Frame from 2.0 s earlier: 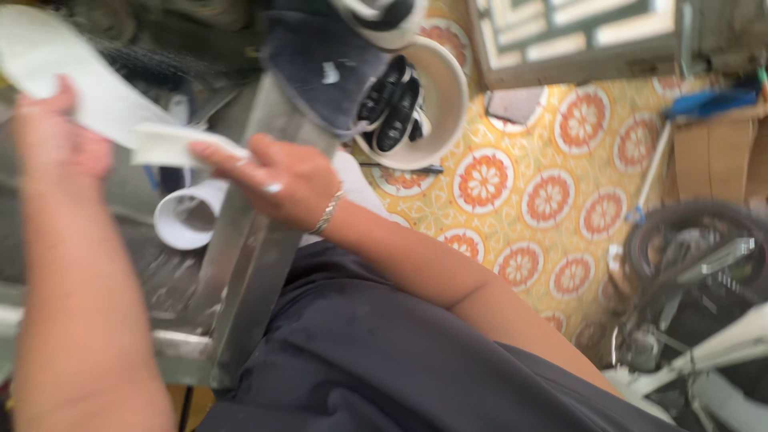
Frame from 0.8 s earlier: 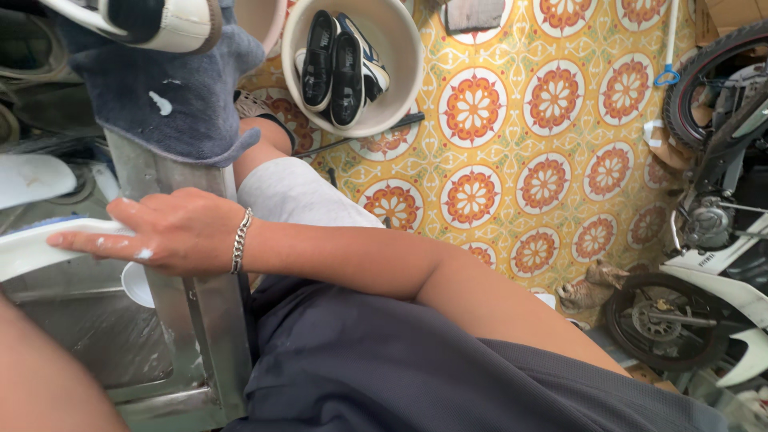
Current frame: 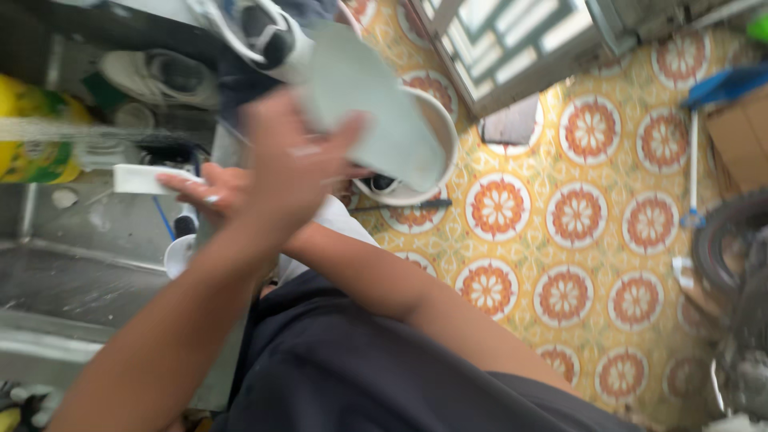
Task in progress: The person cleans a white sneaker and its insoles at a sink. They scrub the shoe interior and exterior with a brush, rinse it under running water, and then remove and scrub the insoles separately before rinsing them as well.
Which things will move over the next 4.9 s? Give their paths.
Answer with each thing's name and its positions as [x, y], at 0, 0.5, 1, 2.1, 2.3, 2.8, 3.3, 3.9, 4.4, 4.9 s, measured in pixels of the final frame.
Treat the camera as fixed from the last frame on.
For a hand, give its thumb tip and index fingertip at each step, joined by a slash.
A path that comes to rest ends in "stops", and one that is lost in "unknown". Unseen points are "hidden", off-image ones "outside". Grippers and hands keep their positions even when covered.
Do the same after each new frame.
white insole: [370, 108] [411, 137] [411, 137] hidden hidden hidden hidden hidden hidden hidden
white scrub brush with blue bristles: [154, 180] [176, 150] [167, 132] [123, 154] [91, 177] [76, 158] [145, 130] [197, 247] [205, 247] [212, 247]
white velcro sneaker with yellow smiley: [162, 78] [162, 78] [162, 78] outside outside [9, 222] outside outside [30, 210] [40, 215]
left hand: [346, 133]/[329, 125] [274, 174]/[273, 149] [224, 115]/[201, 87] [122, 238]/[97, 247] [108, 251]/[77, 255] [23, 255]/[38, 222] [13, 249]/[16, 228] [24, 214]/outside [14, 247]/[15, 214] [27, 252]/[28, 218]
right hand: [196, 201]/[171, 180] [207, 171]/[182, 150] [195, 151]/[168, 127] [132, 202]/[154, 180] [107, 218]/[101, 197] [80, 151]/[104, 170] [158, 135]/[164, 125] [208, 239]/[208, 232] [235, 236]/[235, 227] [223, 233]/[231, 227]

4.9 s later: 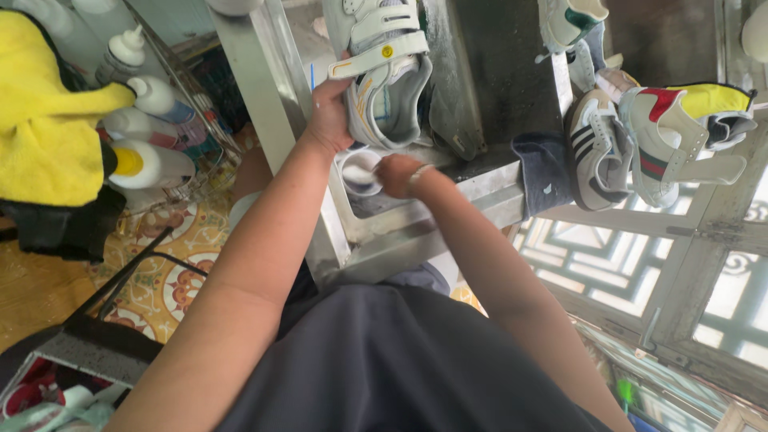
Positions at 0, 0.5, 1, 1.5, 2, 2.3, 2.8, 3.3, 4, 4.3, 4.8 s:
white scrub brush with blue bristles: [361, 175] [443, 188] [431, 191] [443, 190] [420, 198] [418, 198] [423, 199] [438, 194] [429, 191] [440, 188] [429, 219]
white velcro sneaker with yellow smiley: [382, 60] [421, 133] [427, 145] [430, 158] [430, 157] [432, 159] [431, 156] [436, 158] [435, 158] stops
left hand: [349, 67]/[372, 50] [407, 134]/[415, 128] [419, 137]/[426, 148] [423, 144]/[429, 157] [424, 144]/[432, 159] [423, 144]/[429, 161] [420, 144]/[425, 155] [426, 146]/[432, 158] [428, 145]/[431, 158] [424, 141]/[425, 152] [425, 160]/[419, 113]
right hand: [385, 180]/[387, 180] [454, 211]/[455, 189] [449, 209]/[448, 191] [451, 208]/[446, 187] [439, 213]/[431, 196] [440, 214]/[432, 197] [440, 212]/[435, 195] [442, 205]/[441, 195] [443, 206]/[438, 192] [451, 203]/[446, 188] [436, 210]/[427, 215]

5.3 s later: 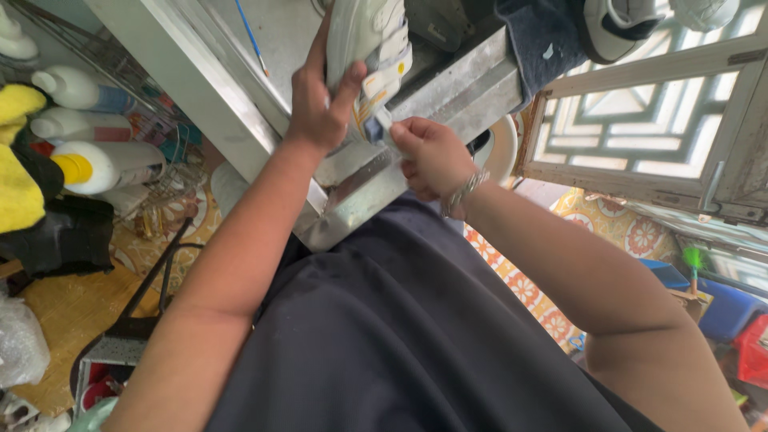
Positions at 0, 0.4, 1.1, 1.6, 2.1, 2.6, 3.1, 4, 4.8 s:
white scrub brush with blue bristles: [385, 125] [397, 99] [406, 65] [412, 41] [411, 67] [411, 93] [411, 118] stops
white velcro sneaker with yellow smiley: [368, 60] [332, 55] [258, 42] [247, 92] [376, 122] [369, 135] [376, 136] stops
left hand: [362, 67]/[335, 7] [311, 69]/[304, 24] [198, 81]/[281, 52] [307, 133]/[268, 55] [374, 124]/[376, 87] [382, 200]/[387, 84] stops
right hand: [395, 135]/[394, 128] [422, 129]/[415, 106] [294, 103]/[286, 94] [441, 72]/[423, 32] [424, 126]/[424, 114] [409, 162]/[402, 136] [420, 158]/[415, 120] [428, 145]/[416, 116] [432, 139]/[423, 118]

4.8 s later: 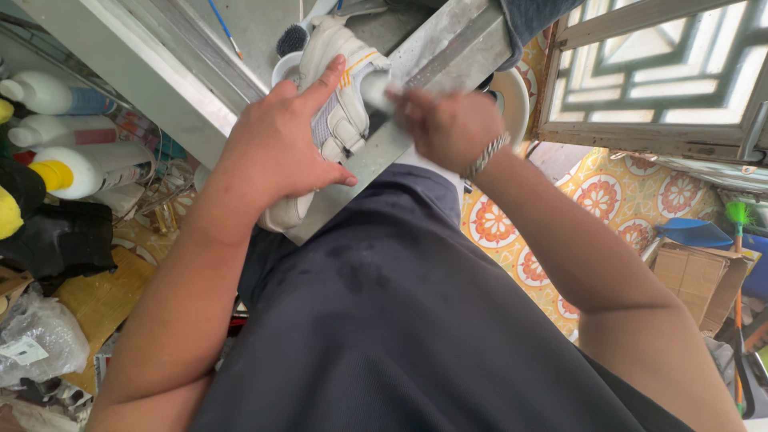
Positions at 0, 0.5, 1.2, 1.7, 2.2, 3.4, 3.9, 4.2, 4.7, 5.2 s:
white scrub brush with blue bristles: [379, 92] [378, 107] [375, 87] [403, 101] [332, 87] [305, 93] [370, 27] [335, 83] [347, 93] [331, 105]
white velcro sneaker with yellow smiley: [331, 118] [335, 117] [330, 122] [319, 123] [290, 130] [253, 123] [305, 138] [309, 142] [308, 145] [308, 148]
left hand: [353, 188]/[339, 54] [352, 187]/[342, 53] [349, 193]/[336, 56] [341, 176]/[315, 50] [300, 147]/[206, 95] [245, 155]/[235, 121] [338, 137]/[310, 102] [337, 143]/[312, 115] [339, 146]/[325, 114] [337, 151]/[323, 124]
right hand: [400, 114]/[387, 91] [395, 128]/[382, 105] [390, 124]/[381, 109] [426, 130]/[418, 107] [321, 170]/[340, 113] [315, 88]/[313, 78] [389, 83]/[377, 24] [356, 112]/[338, 77] [361, 118]/[340, 89] [355, 124]/[332, 95]

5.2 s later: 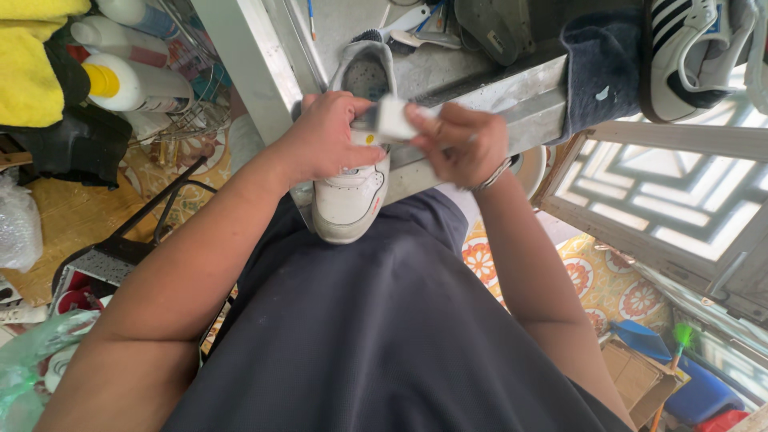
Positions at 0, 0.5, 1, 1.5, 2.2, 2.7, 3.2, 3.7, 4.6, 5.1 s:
white scrub brush with blue bristles: [396, 119] [373, 139] [372, 137] [393, 119] [511, 95] [486, 138] [419, 148] [434, 141] [404, 158] [505, 68]
white velcro sneaker with yellow smiley: [355, 146] [353, 145] [351, 147] [357, 143] [366, 141] [414, 110] [427, 101] [432, 104] [437, 92] [449, 73]
left hand: [381, 160]/[377, 130] [381, 161]/[377, 126] [380, 161]/[373, 132] [384, 159]/[385, 123] [366, 162]/[349, 132] [372, 84]/[384, 135] [368, 81]/[425, 96] [374, 81]/[420, 96] [362, 80]/[418, 89] [377, 67]/[431, 75]
right hand: [408, 144]/[402, 112] [400, 154]/[393, 122] [400, 152]/[392, 121] [407, 147]/[401, 114] [504, 125]/[519, 101] [483, 167]/[505, 140] [428, 175]/[437, 150] [441, 170]/[442, 141] [420, 177]/[426, 149] [493, 103]/[513, 73]

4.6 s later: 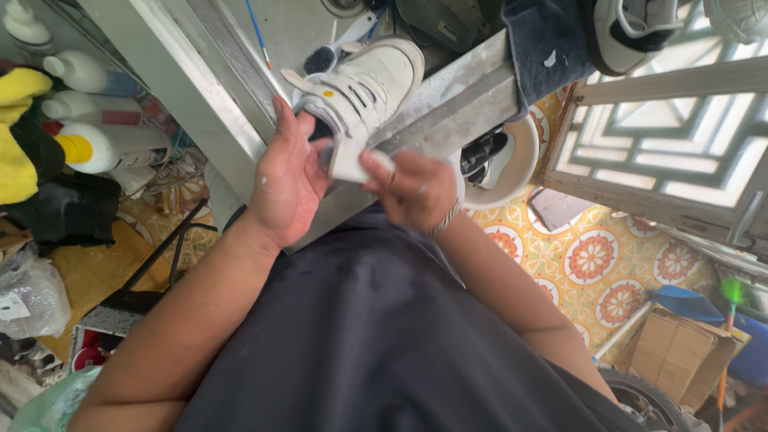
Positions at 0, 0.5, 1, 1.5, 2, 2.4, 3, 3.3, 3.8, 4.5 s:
white scrub brush with blue bristles: [358, 164] [429, 58] outside outside stops
white velcro sneaker with yellow smiley: [358, 96] [358, 76] outside outside outside outside outside outside outside outside
left hand: [273, 102]/[345, 96] [284, 86]/[344, 82] outside outside outside outside outside outside/[392, 18] outside outside/[379, 8]
right hand: [374, 180]/[368, 152] [428, 94]/[435, 60] outside outside outside outside outside outside outside outside

